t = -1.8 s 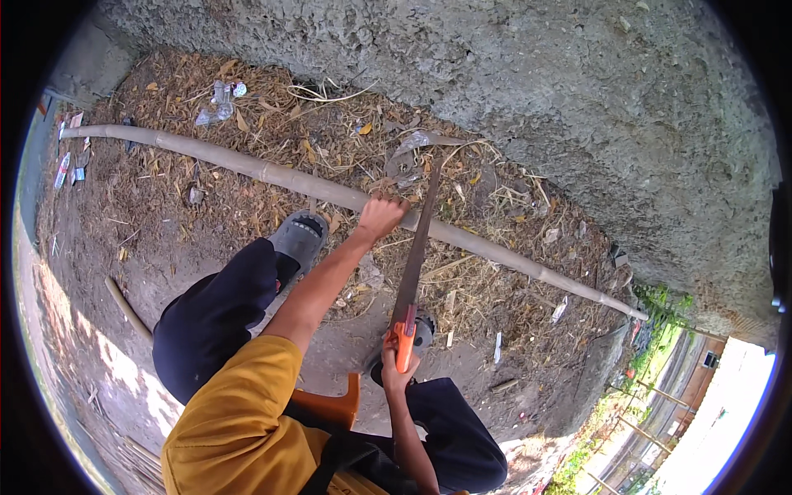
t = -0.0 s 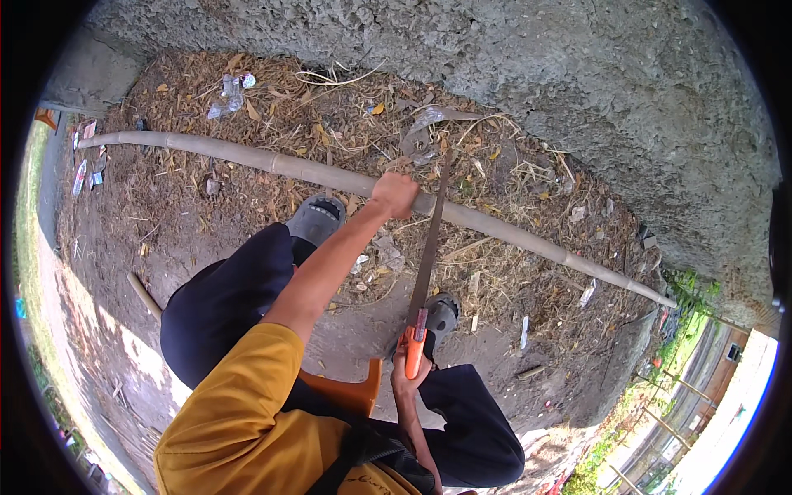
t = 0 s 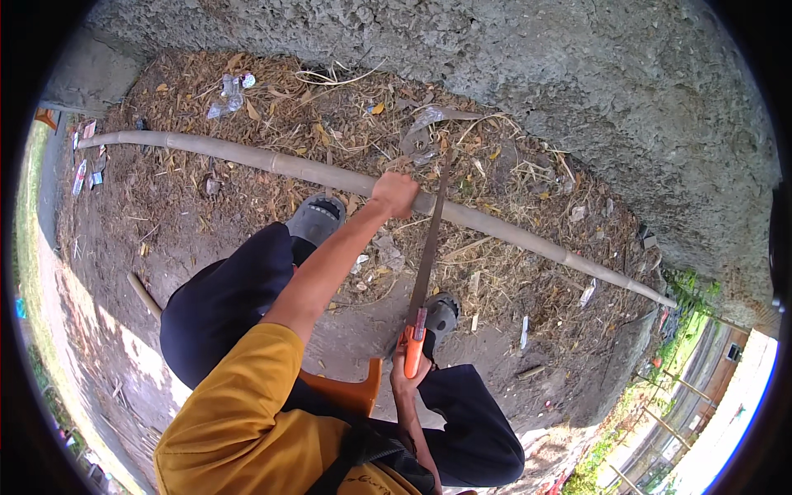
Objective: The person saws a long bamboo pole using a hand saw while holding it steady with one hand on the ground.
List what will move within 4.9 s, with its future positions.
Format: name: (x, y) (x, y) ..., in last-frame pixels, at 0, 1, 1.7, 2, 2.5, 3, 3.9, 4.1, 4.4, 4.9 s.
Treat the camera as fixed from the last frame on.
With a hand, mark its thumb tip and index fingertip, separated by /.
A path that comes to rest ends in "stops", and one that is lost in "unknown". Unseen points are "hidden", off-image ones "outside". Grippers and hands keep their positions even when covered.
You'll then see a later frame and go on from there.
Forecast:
hand saw with orange handle: (427, 266) (427, 259) (429, 254) (438, 227) (434, 238) (429, 255) (418, 275) (437, 232) (429, 250) (438, 237)
right hand: (403, 345)/(405, 331) (396, 339)/(398, 338) (403, 331)/(406, 322) (409, 305)/(411, 318) (406, 316)/(407, 327) (402, 337)/(402, 343) (392, 353)/(393, 350) (411, 315)/(412, 322) (400, 328)/(403, 326) (411, 317)/(413, 329)

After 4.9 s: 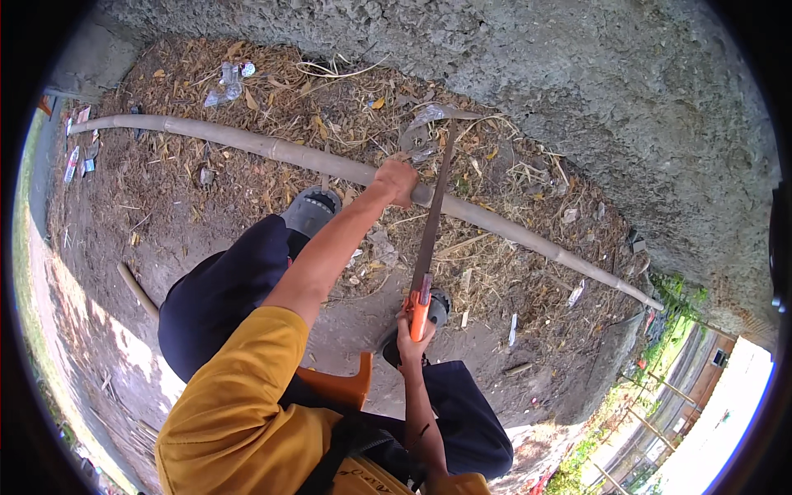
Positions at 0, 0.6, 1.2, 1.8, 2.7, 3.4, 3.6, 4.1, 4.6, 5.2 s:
hand saw with orange handle: (431, 233) (427, 261) (430, 237) (422, 255) (433, 227) (421, 257) (427, 243) (417, 266) (415, 266) (428, 226)
right hand: (403, 311)/(405, 323) (393, 336)/(395, 336) (396, 316)/(400, 324) (402, 327)/(402, 325) (409, 308)/(408, 316) (396, 328)/(397, 325) (401, 318)/(402, 325) (390, 338)/(390, 331) (388, 340)/(389, 348) (404, 303)/(408, 315)

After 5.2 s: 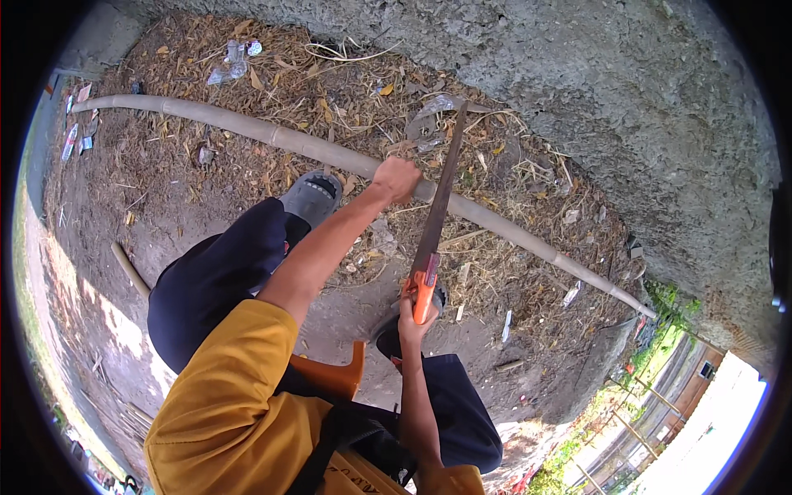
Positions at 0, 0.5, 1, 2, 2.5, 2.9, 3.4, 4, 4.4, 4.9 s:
hand saw with orange handle: (436, 219) (431, 239) (419, 264) (422, 268) (421, 270) (419, 270) (415, 270) (438, 232) (435, 241) (436, 225)
right hand: (405, 296)/(408, 308) (400, 315)/(404, 327) (393, 343)/(398, 332) (395, 349)/(397, 355) (395, 351)/(396, 356) (393, 355)/(392, 351) (387, 347)/(388, 338) (401, 311)/(400, 312) (397, 318)/(398, 327) (404, 306)/(403, 313)

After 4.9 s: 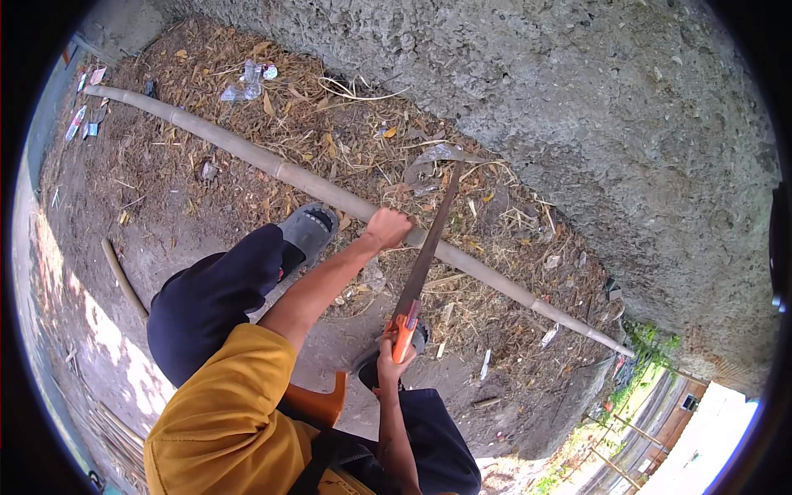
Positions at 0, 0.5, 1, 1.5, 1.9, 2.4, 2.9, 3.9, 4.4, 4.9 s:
hand saw with orange handle: (422, 264) (426, 264) (430, 287) (448, 308) (461, 307) (458, 304) (436, 304) (421, 274) (427, 257) (428, 256)
long bamboo pole: (390, 224) (391, 225) (391, 225) (394, 225) (388, 223) (388, 213) (387, 212) (398, 207) stops
left hand: (401, 230)/(407, 222) (401, 230)/(406, 222) (395, 234)/(400, 224) (383, 233)/(402, 207) (333, 213)/(350, 194) (331, 192)/(344, 186) (338, 191)/(354, 178) (345, 186)/(352, 183) stops
right hand: (388, 339)/(386, 346) (392, 336)/(391, 342) (400, 353)/(402, 345) (406, 385)/(405, 386) (416, 383)/(413, 387) (414, 379)/(411, 386) (395, 379)/(396, 385) (382, 345)/(382, 348) (381, 331)/(383, 341) (384, 328)/(385, 337)

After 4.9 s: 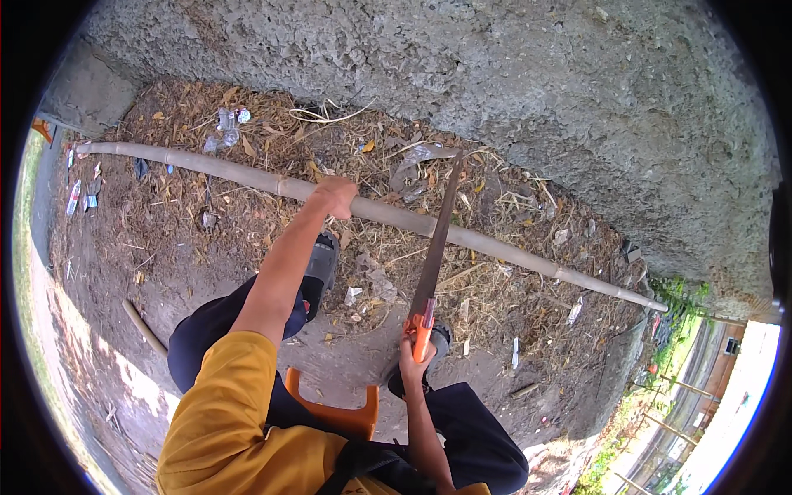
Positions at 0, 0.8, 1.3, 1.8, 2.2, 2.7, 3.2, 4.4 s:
hand saw with orange handle: (434, 259) (438, 255) (425, 288) (424, 284) (426, 288) (436, 272) (437, 259) (440, 261)
right hand: (404, 337)/(407, 345) (406, 333)/(409, 341) (392, 358)/(396, 367) (395, 355)/(396, 361) (393, 362)/(395, 365) (402, 346)/(404, 352) (403, 336)/(405, 343) (411, 338)/(412, 334)

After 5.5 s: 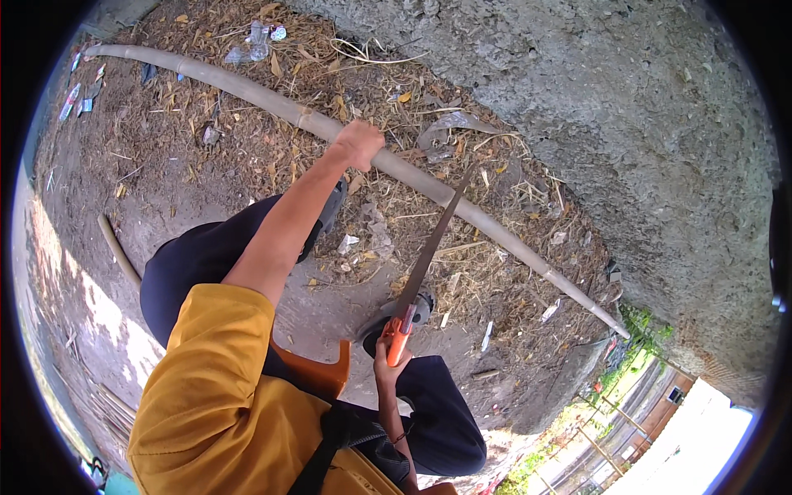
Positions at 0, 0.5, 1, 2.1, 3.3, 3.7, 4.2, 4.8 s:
hand saw with orange handle: (421, 267) (434, 256) (449, 237) (424, 267) (415, 258) (428, 234) (419, 263) (443, 232)
right hand: (382, 337)/(384, 328) (399, 324)/(400, 329) (411, 303)/(413, 313) (385, 327)/(386, 339) (391, 317)/(392, 325) (386, 312)/(388, 316) (382, 333)/(390, 323) (399, 303)/(401, 311)

